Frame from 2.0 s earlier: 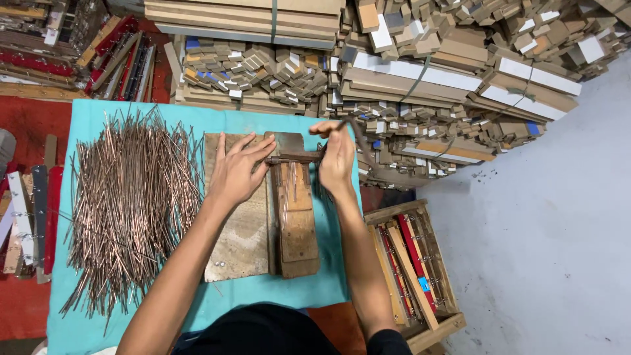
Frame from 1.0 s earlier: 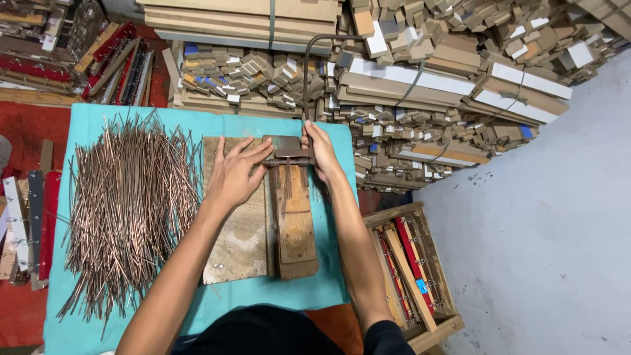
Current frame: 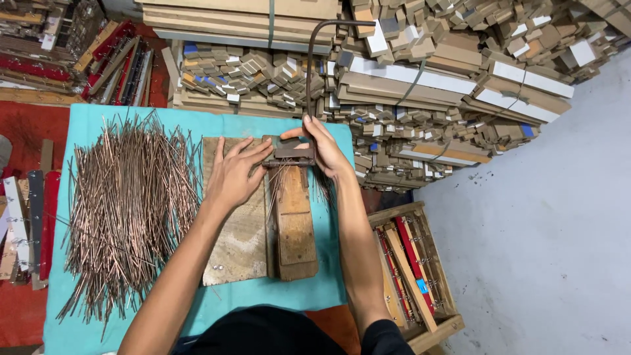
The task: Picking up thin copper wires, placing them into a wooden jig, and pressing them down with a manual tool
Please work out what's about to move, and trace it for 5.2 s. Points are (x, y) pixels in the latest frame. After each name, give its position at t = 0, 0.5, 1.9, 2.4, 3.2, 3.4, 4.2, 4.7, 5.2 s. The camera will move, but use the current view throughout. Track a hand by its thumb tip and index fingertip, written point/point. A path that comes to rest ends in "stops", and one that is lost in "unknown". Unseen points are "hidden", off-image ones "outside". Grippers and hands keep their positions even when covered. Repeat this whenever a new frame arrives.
bent metal lever handle of the jig: (310, 64) (307, 69) (294, 117) stops
small bunch of thin copper wires: (278, 185) (278, 185) (278, 185) (268, 177) (283, 180) (289, 183) (290, 137) (332, 160) (324, 169)
right hand: (305, 116)/(301, 120) (309, 120)/(301, 129) (296, 137)/(300, 158) (294, 160)/(287, 150) (281, 157)/(286, 146) (280, 159)/(278, 143) (304, 112)/(316, 107) (339, 141)/(348, 134) (318, 145)/(322, 139)

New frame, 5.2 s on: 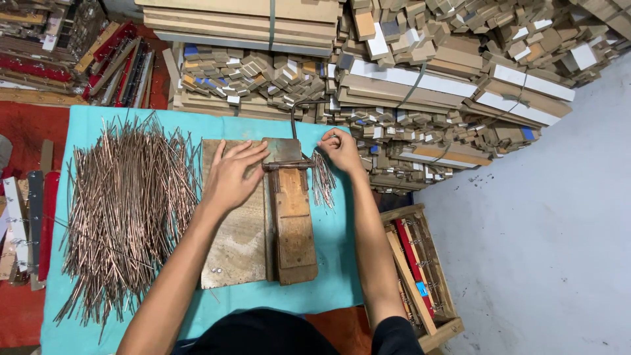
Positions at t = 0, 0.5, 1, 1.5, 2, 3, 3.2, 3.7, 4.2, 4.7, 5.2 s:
small bunch of thin copper wires: hidden hidden hidden hidden hidden (176, 135) (165, 112) (225, 126) (229, 132) (229, 129) (228, 100)
left hand: (263, 166)/(272, 154) (148, 152)/(105, 128) (141, 150)/(116, 136) (167, 147)/(143, 128) (174, 157)/(159, 150) (178, 157)/(172, 140) (168, 134)/(165, 119) (225, 136)/(227, 118) (228, 134)/(237, 110) (231, 143)/(229, 107) (237, 122)/(227, 81)
right hand: (318, 145)/(321, 140) (302, 142)/(302, 148) (304, 143)/(302, 149) (304, 142)/(299, 151) (305, 142)/(300, 149) (308, 142)/(300, 149) stops

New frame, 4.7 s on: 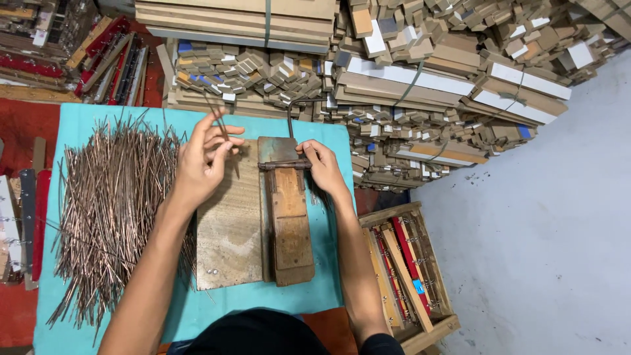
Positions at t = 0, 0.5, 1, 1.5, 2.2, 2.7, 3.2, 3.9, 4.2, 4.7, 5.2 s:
bent metal lever handle of the jig: (289, 115) (289, 115) (289, 115) (289, 115) (289, 115) (289, 115) (290, 115) (294, 92) (296, 88) (324, 80) (354, 214)
small bunch of thin copper wires: (224, 131) (224, 101) (255, 102) (281, 127) (288, 152) (287, 155) (287, 154) (289, 154) (285, 193) stops
left hand: (226, 146)/(224, 109) (232, 124)/(222, 83) (259, 121)/(243, 87) (280, 147)/(274, 114) (283, 157)/(284, 138) (282, 156)/(284, 145) (285, 158)/(284, 145) (286, 158)/(285, 144) (264, 152)/(276, 147) (265, 167)/(275, 156) (265, 167)/(276, 155)
right hand: (307, 143)/(297, 150) (308, 144)/(297, 150) (309, 144)/(298, 150) (308, 145)/(298, 149) (309, 145)/(302, 140) (306, 145)/(308, 140) (287, 125)/(304, 139) (294, 129)/(301, 139) (294, 128)/(296, 143) (318, 104)/(311, 104) (328, 166)/(321, 164)

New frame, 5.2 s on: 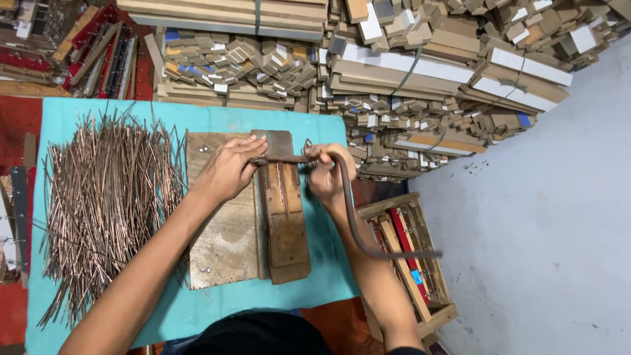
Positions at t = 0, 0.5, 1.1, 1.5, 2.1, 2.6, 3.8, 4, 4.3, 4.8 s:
bent metal lever handle of the jig: (350, 209) (330, 258) (353, 197) (310, 55) (297, 53) (293, 63) (282, 107) stops
small bunch of thin copper wires: (284, 189) (284, 189) (284, 189) (284, 189) (284, 189) (284, 189) (268, 179) (272, 171) (269, 162) (266, 146)
left hand: (258, 161)/(269, 148) (258, 162)/(270, 149) (254, 163)/(267, 152) (251, 163)/(264, 152) (251, 163)/(264, 151) (251, 162)/(265, 151) (270, 193)/(267, 187) (270, 187)/(271, 172) (267, 177)/(270, 166) (253, 167)/(245, 146)
right hand: (322, 159)/(315, 157) (315, 232)/(314, 203) (329, 154)/(315, 147) (308, 108)/(297, 109) (298, 112)/(293, 117) (293, 107)/(289, 126) (288, 132)/(284, 129) (282, 148)/(275, 142) (278, 146)/(274, 136) (297, 125)/(293, 117)

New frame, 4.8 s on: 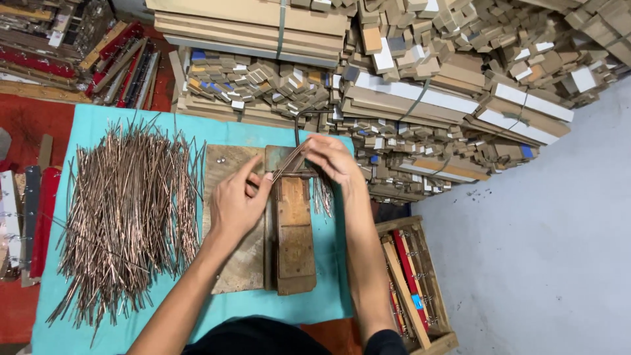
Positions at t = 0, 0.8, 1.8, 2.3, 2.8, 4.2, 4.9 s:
small bunch of thin copper wires: (288, 162) (326, 183) (325, 185) hidden hidden hidden hidden
small bunch of thin copper wires: hidden hidden hidden hidden hidden (214, 142) (233, 143)
left hand: (270, 181)/(263, 161) (253, 183)/(250, 165) (254, 186)/(255, 172) (214, 166)/(215, 153) (186, 177)/(172, 175) (215, 138)/(210, 124) (232, 155)/(240, 130)
right hand: (311, 144)/(308, 136) (327, 166)/(325, 159) (319, 164)/(320, 156) (312, 157)/(315, 147) (307, 155)/(307, 146) (312, 159)/(311, 153) (312, 162)/(309, 156)

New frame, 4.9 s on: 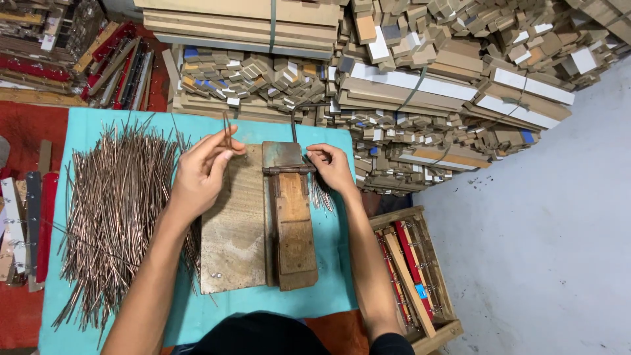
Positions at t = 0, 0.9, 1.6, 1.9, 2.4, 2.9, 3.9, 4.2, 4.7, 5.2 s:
small bunch of thin copper wires: (228, 140) (236, 133) (188, 184) (195, 184) (197, 177) (172, 136) (235, 152) (234, 157) (237, 149) (250, 100)
left hand: (227, 153)/(234, 127) (233, 150)/(241, 131) (182, 195)/(187, 188) (191, 198)/(192, 192) (190, 190)/(193, 184) (169, 154)/(181, 134) (236, 159)/(246, 136) (237, 166)/(246, 145) (243, 156)/(244, 139) (258, 113)/(240, 88)
right hand: (309, 157)/(306, 151) (310, 159)/(307, 152) (310, 163)/(307, 159) (312, 164)/(308, 160) (311, 168)/(306, 161) (315, 168)/(307, 162) (313, 172)/(309, 167) (313, 174)/(308, 168) (314, 176)/(311, 170) (310, 179)/(305, 175)

